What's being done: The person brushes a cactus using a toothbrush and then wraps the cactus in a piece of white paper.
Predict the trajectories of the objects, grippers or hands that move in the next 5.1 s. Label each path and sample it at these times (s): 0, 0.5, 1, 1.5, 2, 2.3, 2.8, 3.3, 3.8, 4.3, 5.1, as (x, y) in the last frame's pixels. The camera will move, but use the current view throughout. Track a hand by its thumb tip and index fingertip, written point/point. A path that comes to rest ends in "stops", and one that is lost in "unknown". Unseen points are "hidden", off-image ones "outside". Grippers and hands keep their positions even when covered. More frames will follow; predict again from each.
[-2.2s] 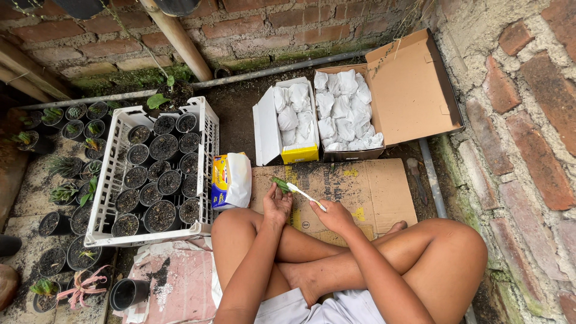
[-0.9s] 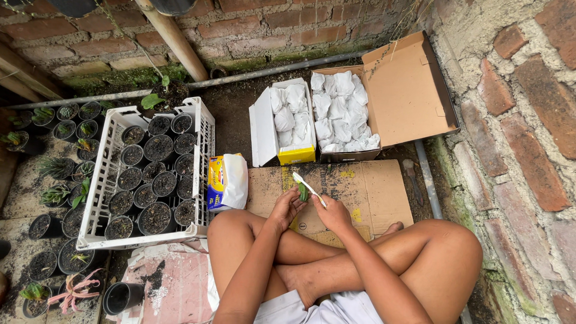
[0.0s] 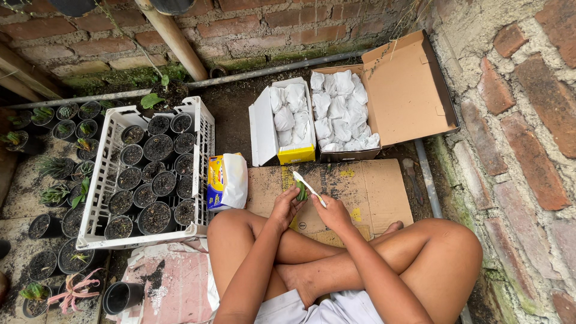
small green cactus: (301, 189) (296, 190) (283, 181) (288, 189) (287, 192) (279, 192) (270, 194) (286, 194) (311, 194) (327, 187) (328, 185)
yellow and white toothbrush: (311, 188) (309, 189) (302, 197) (311, 187) (305, 196) (300, 209) (309, 211) (349, 180) (369, 192) stops
white tissue sheet: (235, 179) (235, 179) (235, 179) (235, 179) (235, 179) (235, 179) (235, 179) (235, 179) (235, 179) (235, 179) (248, 171)
left hand: (299, 189)/(300, 184) (293, 187)/(297, 182) (281, 182)/(285, 178) (283, 178)/(292, 180) (282, 178)/(290, 184) (272, 182)/(284, 184) (261, 188)/(270, 189) (281, 184)/(285, 188) (307, 188)/(308, 190) (282, 189)/(279, 179) (265, 177)/(265, 175)
right hand: (313, 194)/(320, 211) (311, 196)/(318, 209) (306, 204)/(315, 219) (312, 197)/(318, 208) (308, 199)/(317, 214) (304, 210)/(316, 222) (318, 216)/(324, 225) (341, 193)/(343, 194) (311, 193)/(323, 190) (326, 191)/(328, 192) (327, 188)/(328, 191)

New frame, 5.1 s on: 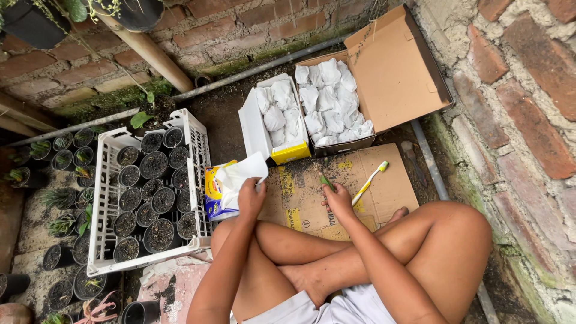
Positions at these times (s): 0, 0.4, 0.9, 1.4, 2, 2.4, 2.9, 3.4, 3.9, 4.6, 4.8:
small green cactus: (326, 181) (329, 180) (332, 178) (315, 179) (319, 167) (309, 174) (313, 180) (312, 184) (312, 190) stops
white tissue sheet: (243, 177) (268, 186) (297, 194) (300, 193) (312, 195) (310, 194) (310, 194) (310, 194) (312, 198) (312, 203) (311, 204)
left hand: (261, 181)/(261, 179) (294, 186)/(293, 187) (306, 194)/(296, 181) (318, 204)/(308, 182) (291, 184)/(298, 181) (299, 172)/(300, 165) (299, 178)/(300, 173) (296, 174)/(293, 167) (297, 179)/(294, 175) (288, 188)/(288, 185) (287, 192)/(288, 190)
right hand: (324, 185)/(327, 187) (326, 184)/(328, 186) (330, 182)/(333, 181) (314, 184)/(316, 181) (321, 169)/(320, 159) (311, 170)/(308, 163) (314, 183)/(311, 169) (312, 188)/(311, 175) (325, 175)/(324, 166) (326, 176)/(326, 173) (327, 183)/(327, 181)

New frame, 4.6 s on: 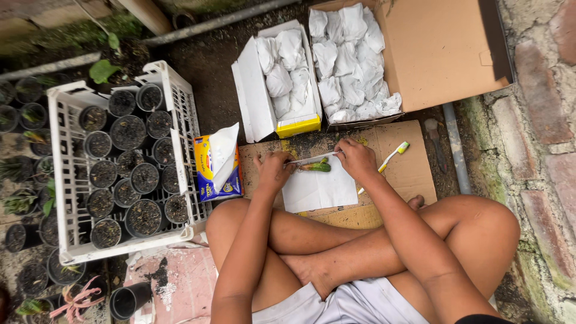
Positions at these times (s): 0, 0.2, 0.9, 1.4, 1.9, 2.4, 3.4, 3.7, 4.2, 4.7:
left hand: (293, 166)/(293, 162) (291, 170)/(292, 167) (289, 179)/(292, 178) (318, 184)/(319, 173) (311, 183)/(312, 169) (305, 170)/(306, 168) (308, 167)/(309, 162) (310, 169)/(310, 161) (311, 168)/(312, 162) (311, 174)/(310, 162)
right hand: (338, 155)/(338, 151) (338, 163)/(338, 161) (342, 169)/(338, 171) (341, 175)/(337, 168) (326, 177)/(322, 167) (332, 165)/(325, 163) (320, 171)/(320, 168) (320, 175)/(320, 163) (325, 174)/(321, 163) (324, 180)/(324, 168)

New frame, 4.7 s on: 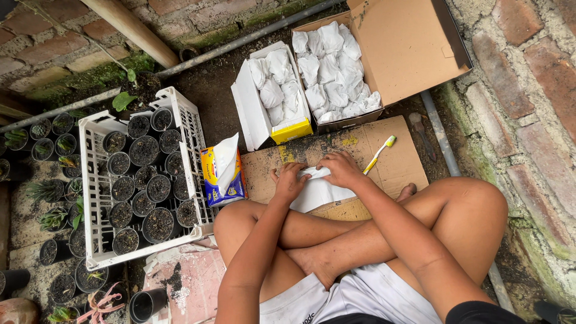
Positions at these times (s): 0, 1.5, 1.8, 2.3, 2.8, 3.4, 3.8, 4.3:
left hand: (309, 176)/(307, 165) (308, 180)/(308, 171) (308, 181)/(308, 170) (306, 179)/(304, 169) (300, 175)/(304, 169) (311, 182)/(319, 170) (312, 179)/(311, 170) (310, 177)/(305, 168)
right hand: (320, 178)/(320, 168) (313, 179)/(312, 170) (319, 182)/(314, 168) (325, 181)/(321, 164) (329, 179)/(326, 164) (324, 184)/(323, 168) (330, 185)/(323, 166) (321, 172)/(327, 148)

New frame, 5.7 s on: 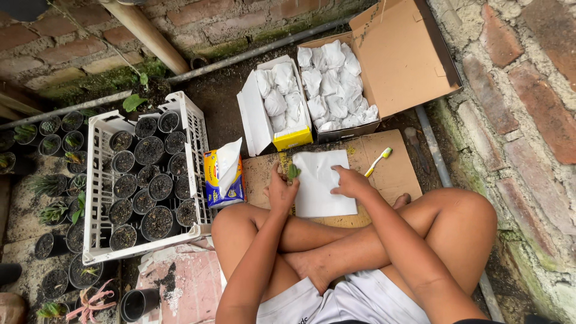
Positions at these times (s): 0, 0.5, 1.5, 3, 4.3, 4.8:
small green cactus: (292, 172) (289, 168) (317, 165) (314, 163) (315, 167) (316, 172)
white tissue sheet: (323, 184) (310, 185) (317, 187) stops
left hand: (294, 180)/(276, 164) (291, 175)/(277, 166) (312, 172)/(307, 160) (300, 165)/(300, 160) (300, 167)/(293, 155) (292, 164)/(287, 158)
right hand: (332, 192)/(333, 169) (310, 198)/(306, 177) (323, 176)/(323, 155) (320, 162)/(319, 152) (322, 160)/(323, 151) (333, 161)/(335, 153)

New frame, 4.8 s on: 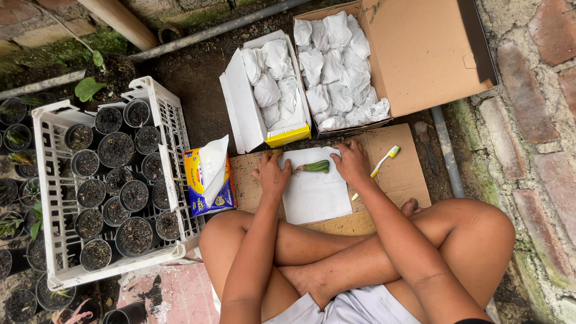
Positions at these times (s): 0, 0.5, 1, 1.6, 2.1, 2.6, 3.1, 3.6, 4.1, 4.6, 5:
white tissue sheet: (315, 186) (315, 186) (316, 188) (316, 193) (315, 192) (315, 191) (314, 194) (314, 196) stops
left hand: (288, 162)/(282, 154) (285, 165)/(278, 151) (280, 164)/(282, 160) (278, 177)/(278, 174) (279, 181)/(279, 180) (281, 178)/(281, 178) (289, 176)/(279, 179) (289, 175)/(273, 165) (304, 178)/(302, 169) (307, 185)/(303, 166) (307, 185)/(306, 172)
right hand: (333, 157)/(336, 148) (333, 154)/(332, 144) (336, 154)/(334, 150) (339, 164)/(338, 161) (338, 169)/(338, 168) (338, 169)/(336, 168) (329, 166)/(325, 160) (318, 176)/(315, 170) (317, 179)/(317, 164) (317, 185)/(315, 167) (320, 187)/(315, 169)

